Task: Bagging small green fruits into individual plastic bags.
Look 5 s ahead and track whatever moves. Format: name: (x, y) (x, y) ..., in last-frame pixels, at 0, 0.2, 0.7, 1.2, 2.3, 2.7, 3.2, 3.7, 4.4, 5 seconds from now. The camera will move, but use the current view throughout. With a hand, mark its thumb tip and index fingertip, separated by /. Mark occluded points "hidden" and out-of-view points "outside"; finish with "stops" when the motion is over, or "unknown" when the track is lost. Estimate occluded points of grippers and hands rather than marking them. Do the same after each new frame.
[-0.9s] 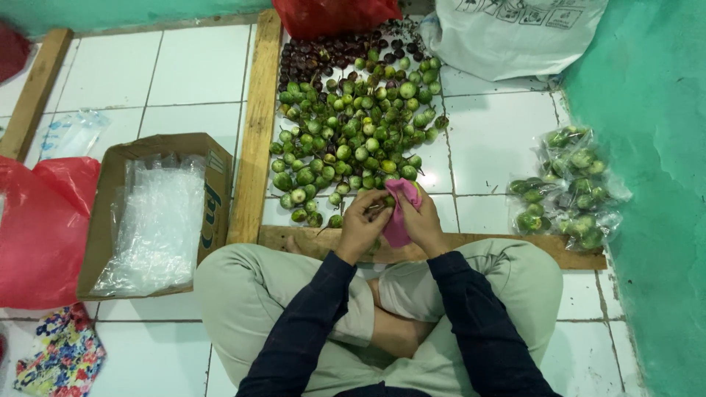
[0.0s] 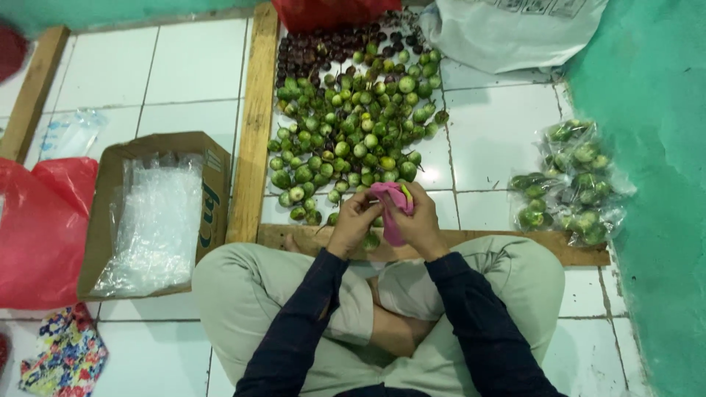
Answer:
pink cloth: (392, 207) (398, 210) (401, 211) (398, 212) (406, 210) (420, 202) (423, 199) (428, 190) (425, 190) (436, 172)
small round green fruit: (376, 202) (386, 200) (387, 205) (379, 204) (386, 211) (348, 230) hidden hidden hidden hidden
left hand: (386, 204)/(384, 191) (382, 202)/(384, 190) (388, 209)/(389, 192) (390, 215)/(375, 177) (393, 216)/(388, 193) (350, 229)/(344, 224) (350, 235)/(346, 237) (360, 217)/(349, 211) (397, 186)/(384, 175) (406, 178)/(392, 162)
right hand: (382, 198)/(387, 189) (399, 190)/(399, 186) (397, 191)/(397, 186) (378, 205)/(389, 193) (389, 204)/(398, 188) (413, 180)/(426, 175) (420, 178)/(433, 174) (454, 163)/(441, 163) (436, 170)/(434, 165) (440, 156)/(414, 178)

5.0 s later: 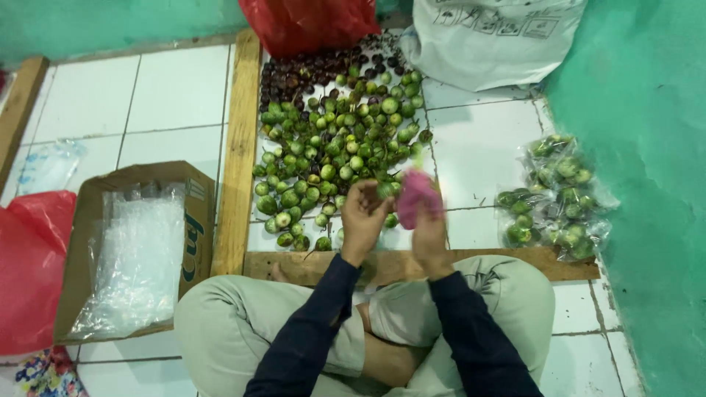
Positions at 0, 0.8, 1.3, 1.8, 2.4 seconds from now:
pink cloth: (418, 198) (393, 220) (392, 222) (401, 214) (394, 216)
small round green fruit: (384, 191) (373, 216) (373, 216) (377, 209) (378, 208)
left hand: (391, 200)/(376, 184) (382, 221)/(379, 205) (382, 221)/(374, 201) (374, 211)/(377, 196) (380, 218)/(381, 196)
right hand: (421, 182)/(397, 204) (392, 210)/(389, 200) (379, 215)/(382, 200) (396, 201)/(389, 189) (400, 199)/(377, 191)

